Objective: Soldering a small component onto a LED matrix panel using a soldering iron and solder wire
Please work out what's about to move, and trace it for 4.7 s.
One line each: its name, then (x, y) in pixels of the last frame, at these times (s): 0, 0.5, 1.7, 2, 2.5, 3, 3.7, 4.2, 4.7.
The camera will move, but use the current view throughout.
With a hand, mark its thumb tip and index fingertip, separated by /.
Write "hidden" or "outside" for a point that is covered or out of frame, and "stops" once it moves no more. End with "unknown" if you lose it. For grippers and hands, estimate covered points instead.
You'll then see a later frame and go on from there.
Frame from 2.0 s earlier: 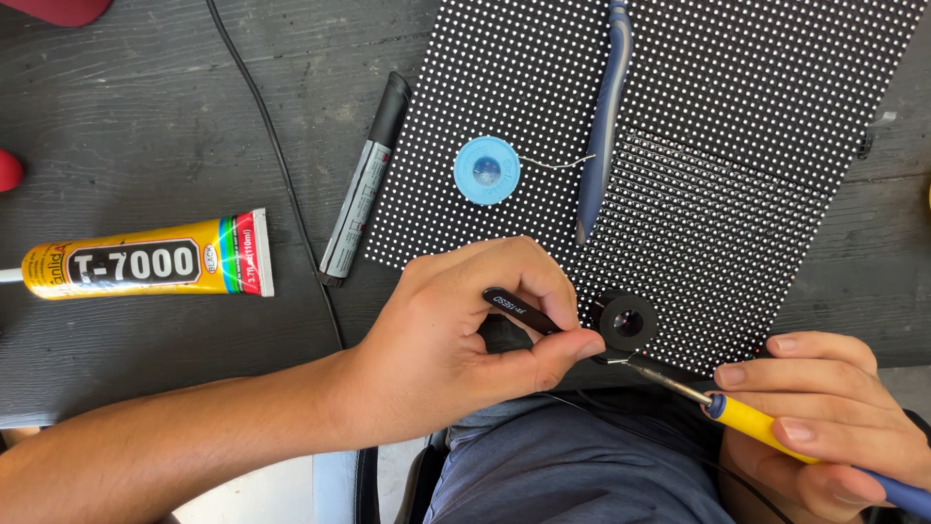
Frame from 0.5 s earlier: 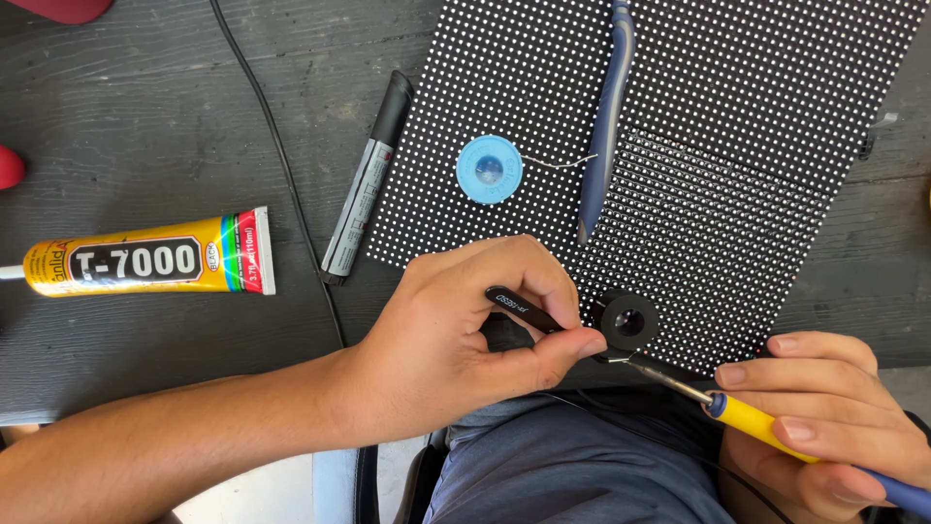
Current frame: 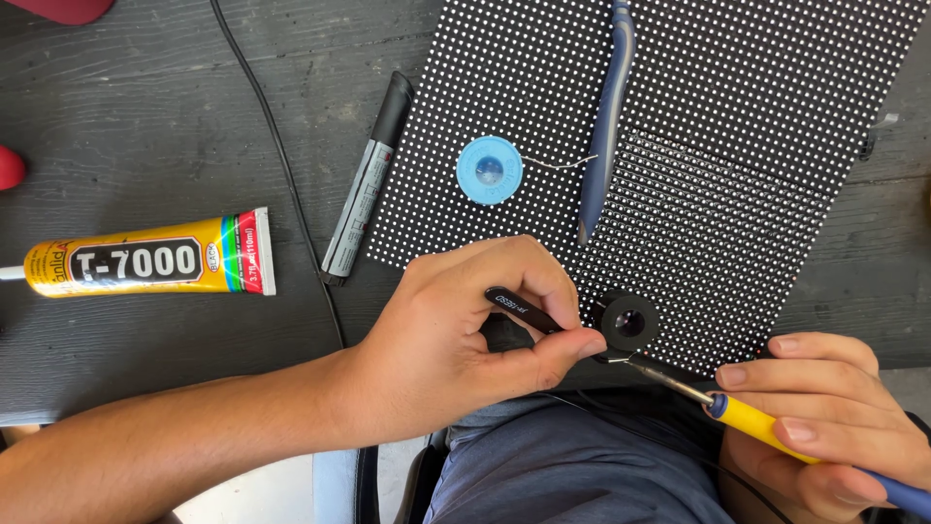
yellow and blue soldering iron: (759, 425) (760, 427) (927, 453) outside outside hidden hidden outside hidden
black tweezers: (541, 320) (541, 321) (562, 373) (477, 447) hidden hidden outside hidden hidden
left hand: (598, 341)/(563, 329) (596, 338)/(563, 325) (642, 423)/(582, 390) unknown
right hand: (883, 500)/(799, 436) (879, 494)/(801, 436) outside outside outside unknown

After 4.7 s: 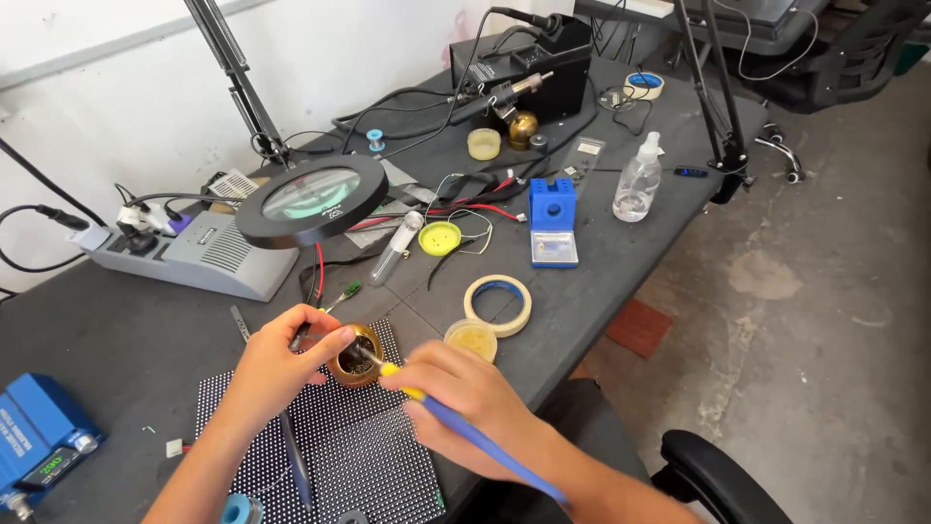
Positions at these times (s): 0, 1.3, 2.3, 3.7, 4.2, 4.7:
yellow and blue soldering iron: (407, 386) (500, 474) (527, 464) (509, 413) (520, 403) (526, 413)
black tweezers: (303, 333) (298, 499) (359, 461) (365, 440) hidden hidden
small black ring-shaped magnifier lens: (352, 518) (355, 521) (404, 461) stops
left hand: (350, 332)/(340, 338) outside/(333, 503) (380, 471)/(384, 451) (368, 437)/(384, 440) unknown
right hand: (414, 396)/(388, 383) (503, 502)/(496, 486) (544, 502)/(527, 481) (517, 435)/(521, 418) (528, 425)/(534, 407) (537, 440)/(541, 418)

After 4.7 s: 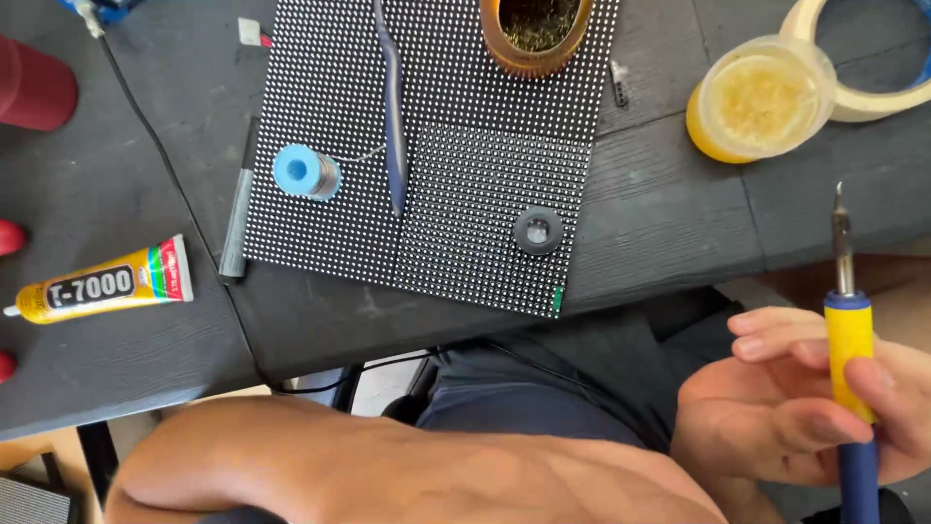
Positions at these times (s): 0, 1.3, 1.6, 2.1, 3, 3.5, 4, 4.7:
yellow and blue soldering iron: (851, 357) (712, 358) (706, 361) hidden hidden hidden hidden (678, 367)
black tweezers: hidden (476, 209) (477, 209) (391, 265) hidden hidden (476, 235) (442, 211)
right hand: (854, 437)/(868, 379) (745, 433)/(703, 380) (741, 433)/(696, 379) unknown

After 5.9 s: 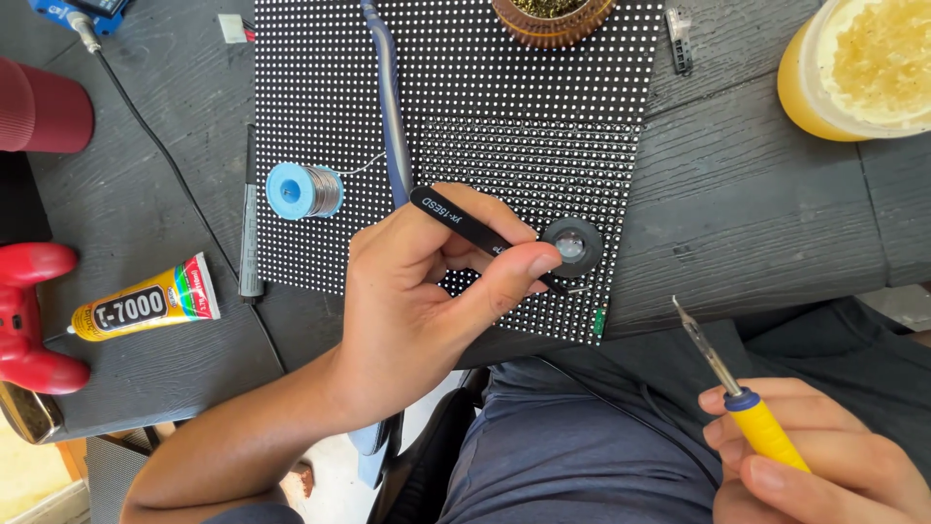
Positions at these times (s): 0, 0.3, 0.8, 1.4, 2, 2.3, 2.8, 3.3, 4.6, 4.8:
yellow and blue soldering iron: (768, 437) (753, 428) (722, 439) (743, 389) (756, 386) (755, 390) (744, 382) (737, 382) stops
black tweezers: (489, 239) (493, 241) (532, 320) (557, 326) (589, 261) (598, 276) (612, 292) (633, 285) (627, 298) (629, 298)
left hand: (546, 257)/(530, 243) (549, 261)/(531, 248) (587, 342)/(556, 305) (606, 340)/(584, 308) (631, 278)/(614, 259) (648, 289)/(633, 264) (654, 294)/(632, 271) (672, 286)/(652, 265) (679, 295)/(650, 277) (682, 291)/(652, 275)
right hand: (707, 468)/(757, 453) (706, 470)/(739, 452) (711, 482)/(710, 452) (737, 426)/(762, 414) (775, 451)/(777, 376) (755, 387)/(784, 375) (732, 421)/(778, 380) (747, 422)/(767, 386) (763, 423)/(767, 384) (763, 423)/(766, 386)

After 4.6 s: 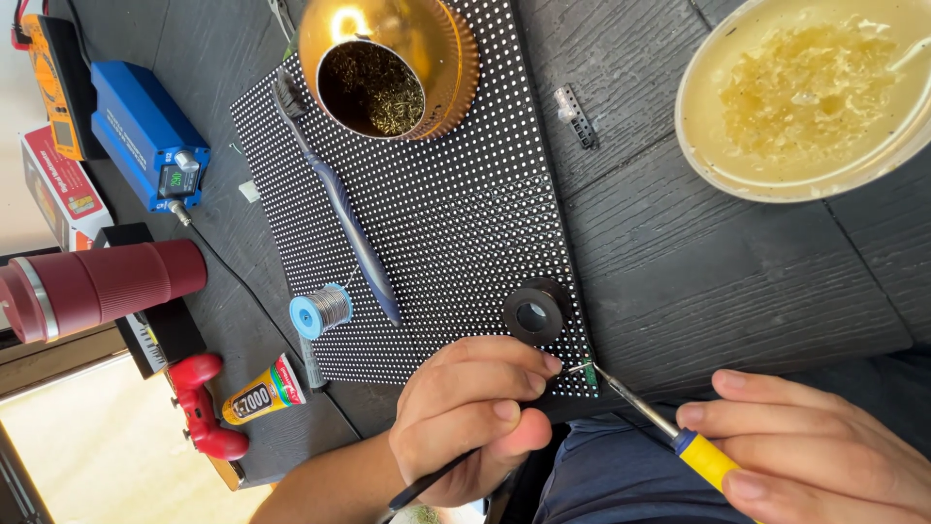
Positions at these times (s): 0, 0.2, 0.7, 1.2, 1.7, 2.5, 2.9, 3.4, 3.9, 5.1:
right hand: (760, 520)/(739, 482) (757, 521)/(738, 484) outside/(733, 487) (752, 519)/(732, 487) (745, 512)/(733, 485) (749, 512)/(738, 487) (746, 507)/(735, 485) (743, 508)/(731, 484) (741, 508)/(729, 483) (739, 501)/(728, 484)

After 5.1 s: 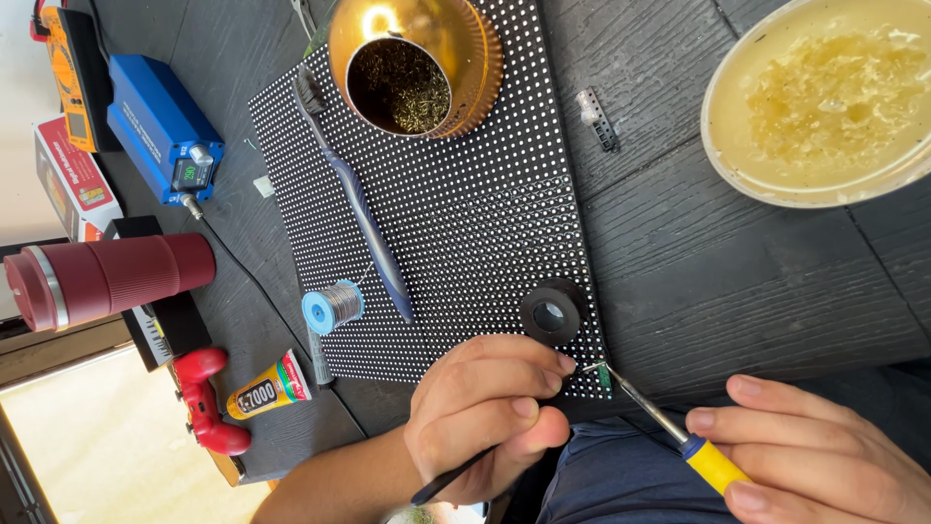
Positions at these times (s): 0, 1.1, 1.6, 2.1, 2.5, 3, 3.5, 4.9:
black tweezers: (487, 448) (486, 452) (486, 455) (482, 451) (473, 437) (467, 443) (473, 449) (474, 450)
left hand: (557, 430)/(523, 415) (556, 437)/(521, 420) (558, 438)/(523, 421) (548, 441)/(515, 422) (535, 421)/(509, 412) (529, 423)/(504, 416) (542, 433)/(510, 418) (543, 433)/(513, 419)
right hand: (749, 505)/(740, 487) (763, 513)/(751, 488) stops

